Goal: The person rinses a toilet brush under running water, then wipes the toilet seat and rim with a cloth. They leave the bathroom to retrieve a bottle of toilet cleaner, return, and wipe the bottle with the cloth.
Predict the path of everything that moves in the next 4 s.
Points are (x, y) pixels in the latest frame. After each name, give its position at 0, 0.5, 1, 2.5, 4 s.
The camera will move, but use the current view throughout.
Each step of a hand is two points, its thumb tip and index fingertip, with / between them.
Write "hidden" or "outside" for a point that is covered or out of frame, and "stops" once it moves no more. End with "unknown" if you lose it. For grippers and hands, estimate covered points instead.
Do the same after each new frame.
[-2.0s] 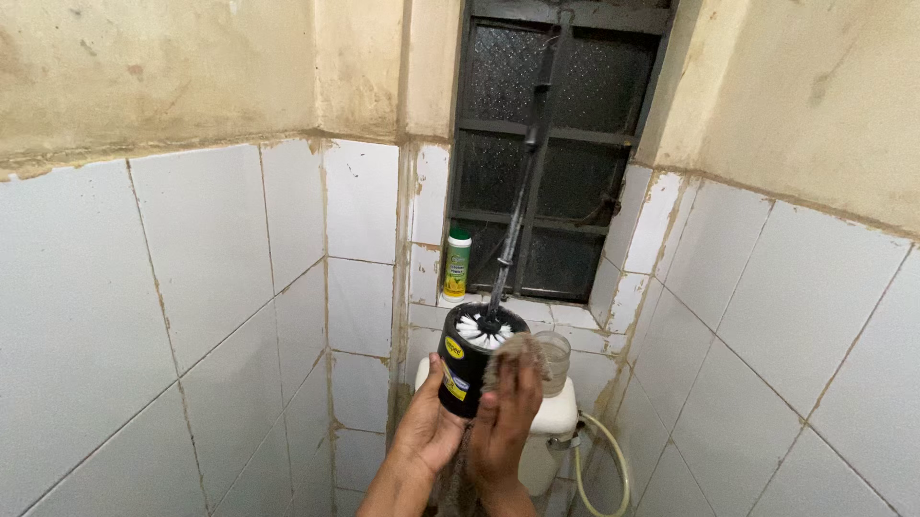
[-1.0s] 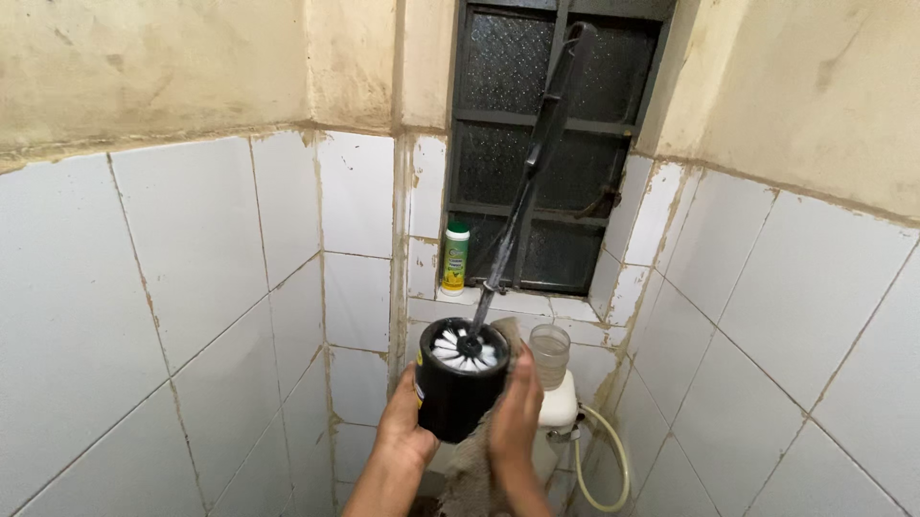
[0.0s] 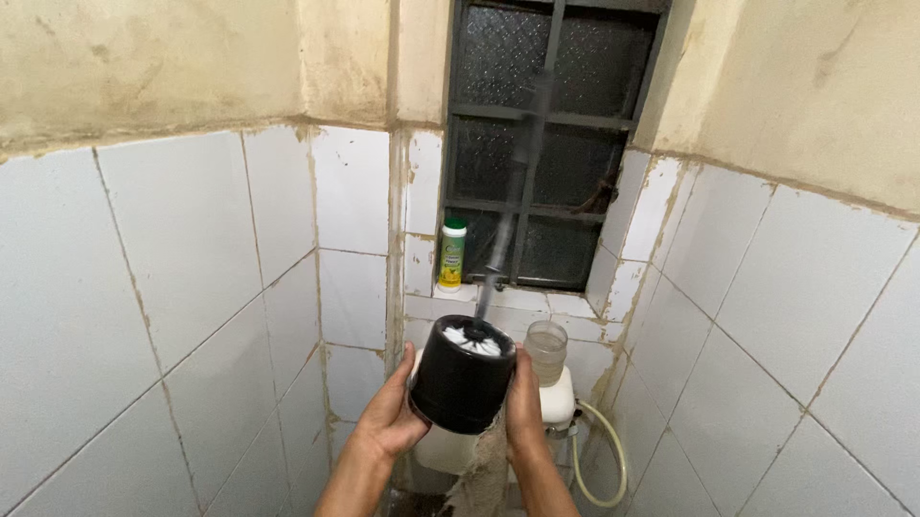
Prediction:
beige cloth: (484, 467) (486, 462) (509, 367) (472, 468) (499, 383)
right hand: (524, 351)/(503, 349) (541, 341)/(512, 349) (479, 398)/(514, 367) (517, 352)/(483, 345) (487, 398)/(519, 354)

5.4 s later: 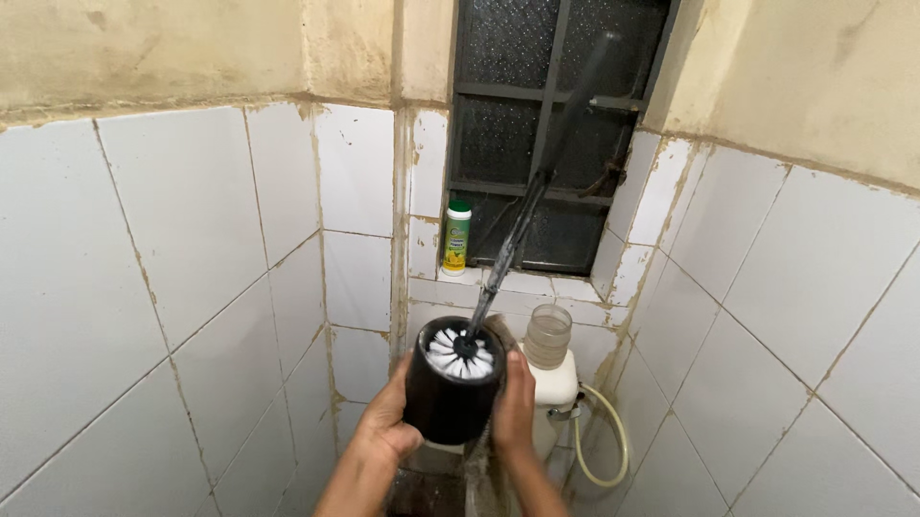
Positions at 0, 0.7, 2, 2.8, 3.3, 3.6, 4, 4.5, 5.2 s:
black toilet brush in holder: (456, 373) (461, 360) (426, 378) (432, 392) (446, 380) (446, 365) (441, 361) (439, 374) (436, 385)
beige cloth: (486, 452) (473, 460) (463, 429) (476, 456) (475, 463) (461, 462) (450, 465) (476, 447) (475, 466)
left hand: (413, 350)/(441, 357) (408, 348)/(440, 353) (382, 360)/(406, 361) (397, 362)/(425, 375) (394, 377)/(427, 377) (386, 390)/(418, 373) (386, 376)/(414, 363) (398, 368)/(420, 368) (405, 366)/(424, 371)
right hand: (521, 353)/(518, 349) (525, 336)/(492, 332) (480, 377)/(465, 347) (480, 354)/(462, 344) (501, 355)/(483, 336) (500, 363)/(491, 335) (488, 369)/(485, 340) (487, 342)/(467, 325) (489, 362)/(473, 343)

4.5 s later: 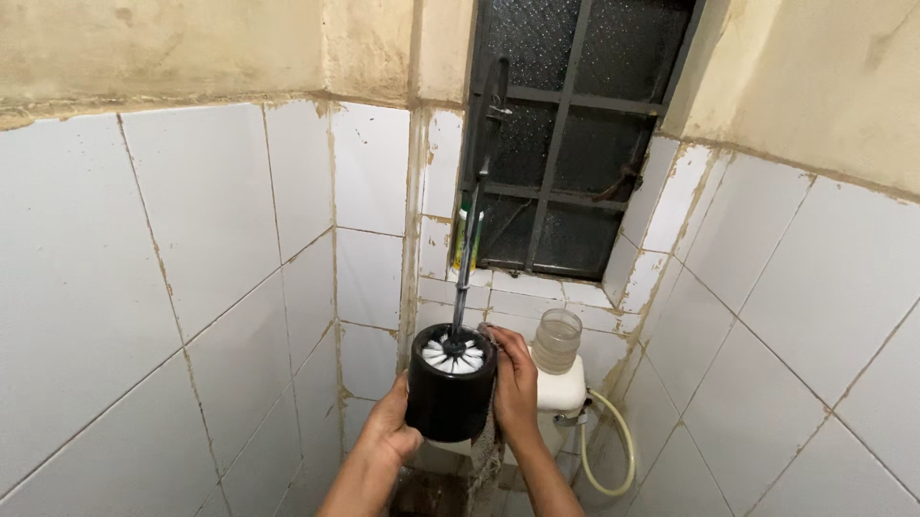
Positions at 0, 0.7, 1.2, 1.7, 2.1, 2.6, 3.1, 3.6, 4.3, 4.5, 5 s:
black toilet brush in holder: (451, 376) (448, 387) (435, 377) (450, 366) (436, 371) (437, 386) (436, 385) (435, 380) (423, 366) (422, 376) (424, 393)
beige cloth: (487, 452) (486, 471) (456, 477) (463, 479) (444, 466) (471, 467) (469, 467) (456, 476) (437, 458) (437, 461) (453, 476)
left hand: (411, 369)/(433, 369) (418, 366)/(437, 372) (398, 365)/(420, 364) (395, 359)/(435, 365) (381, 370)/(408, 370) (405, 376)/(421, 377) (403, 374)/(420, 379) (374, 357)/(418, 375) (366, 364)/(395, 363) (366, 371)/(396, 371) (387, 366)/(410, 374)
right hand: (502, 347)/(483, 328) (503, 367)/(487, 347) (439, 414)/(474, 331) (423, 387)/(496, 330) (487, 388)/(479, 354) (491, 364)/(474, 345) (495, 365)/(478, 344) (436, 408)/(471, 334) (478, 381)/(466, 343) (476, 372)/(459, 345) (475, 364)/(457, 343)

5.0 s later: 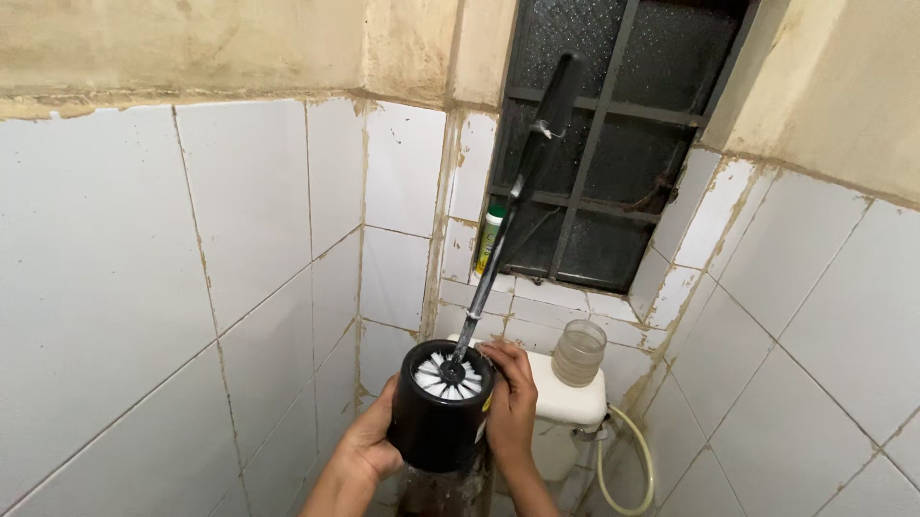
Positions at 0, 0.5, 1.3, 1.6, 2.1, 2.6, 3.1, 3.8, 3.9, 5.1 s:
black toilet brush in holder: (443, 398) (432, 385) (438, 394) (428, 376) (433, 401) (455, 417) (449, 422) (445, 398) (453, 399) (439, 462)
beige cloth: (471, 485) (436, 482) (489, 405) (473, 401) (483, 468) (424, 356) (400, 378) (387, 430) (386, 444) (313, 413)
left hand: (407, 369)/(430, 377) (385, 367)/(410, 371) (398, 372)/(423, 372) (380, 363)/(405, 362) (392, 381)/(418, 388) (418, 387)/(440, 397) (419, 396)/(438, 402) (382, 397)/(399, 403) (379, 404)/(382, 416) (299, 380)/(307, 395)
right hand: (497, 372)/(480, 350) (492, 401)/(478, 368) (514, 367)/(515, 345) (466, 417)/(485, 384) (483, 354)/(458, 348) (445, 363)/(438, 345) (438, 361)/(421, 353) (471, 396)/(456, 390) (476, 397)/(461, 391) outside/(455, 449)

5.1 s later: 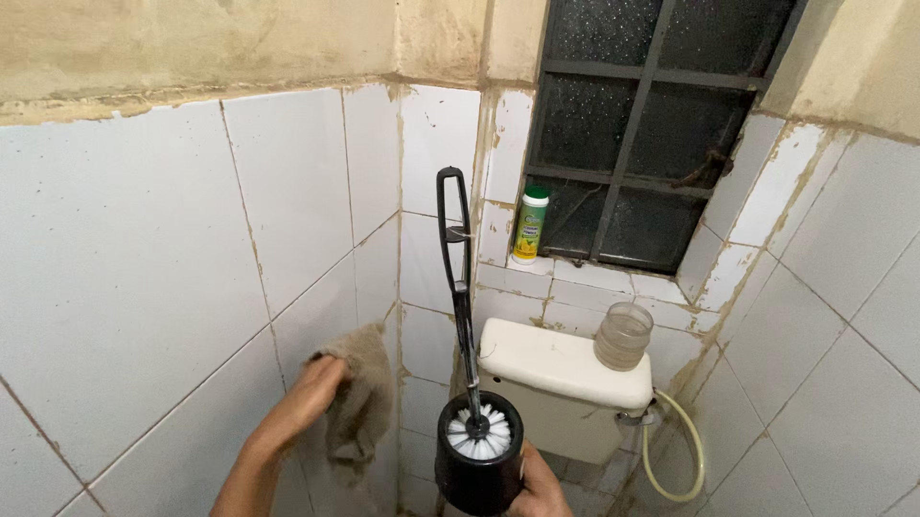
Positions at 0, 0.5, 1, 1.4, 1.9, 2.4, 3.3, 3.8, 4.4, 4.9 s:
black toilet brush in holder: (479, 445) (496, 455) (513, 453) (524, 428) (543, 405) (547, 401) (535, 376) (531, 386) (536, 415) (528, 412)
beige cloth: (356, 395) (324, 389) (369, 349) (419, 403) (378, 449) (420, 395) (509, 461) (517, 478) (531, 510) (593, 439)
left hand: (343, 363)/(350, 378) (350, 363)/(323, 340) (376, 300)/(355, 288) (409, 362)/(425, 363) (395, 391)/(384, 389) (419, 363)/(395, 344) (490, 368)/(524, 370) (495, 373)/(518, 376) (509, 401)/(525, 405) (498, 401)/(510, 396)
right hand: (515, 507)/(495, 433) (518, 501)/(511, 436) (530, 496)/(529, 440) (548, 422)/(532, 419) (565, 401)/(549, 398) (562, 404)/(551, 396) (557, 375)/(542, 372) (530, 457)/(523, 431) (548, 426)/(540, 415) (594, 422)/(568, 422)

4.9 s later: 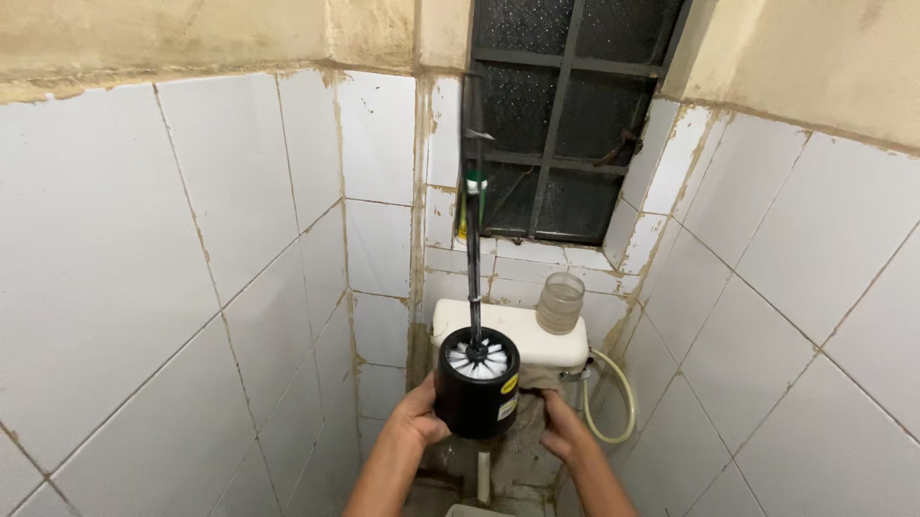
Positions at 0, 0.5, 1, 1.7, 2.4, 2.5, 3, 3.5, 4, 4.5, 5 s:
black toilet brush in holder: (477, 376) (458, 404) (464, 408) (469, 411) (465, 399) (466, 398) (467, 396) (461, 402) (461, 362) (439, 332) (446, 370)
beige cloth: (536, 395) (542, 306) (493, 265) (482, 308) (489, 337) (493, 337) (561, 291) (573, 221) (518, 328) (454, 392) (502, 326)
left hand: (448, 370)/(459, 364) (430, 394)/(444, 390) (422, 392)/(438, 388) (420, 393)/(438, 391) (435, 381)/(454, 382) (435, 380)/(456, 385) (438, 373)/(454, 379) (421, 406)/(430, 394) (428, 357)/(445, 351) (398, 334)/(420, 331) (410, 360)/(433, 359)
right hand: (537, 380)/(514, 383) (581, 289)/(539, 284) (495, 262)/(499, 243) (475, 312)/(479, 292) (486, 341)/(489, 325) (489, 343)/(493, 329) (559, 274)/(550, 268) (596, 211)/(577, 199) (530, 325)/(505, 335) (426, 399)/(474, 349) (510, 322)/(475, 319)

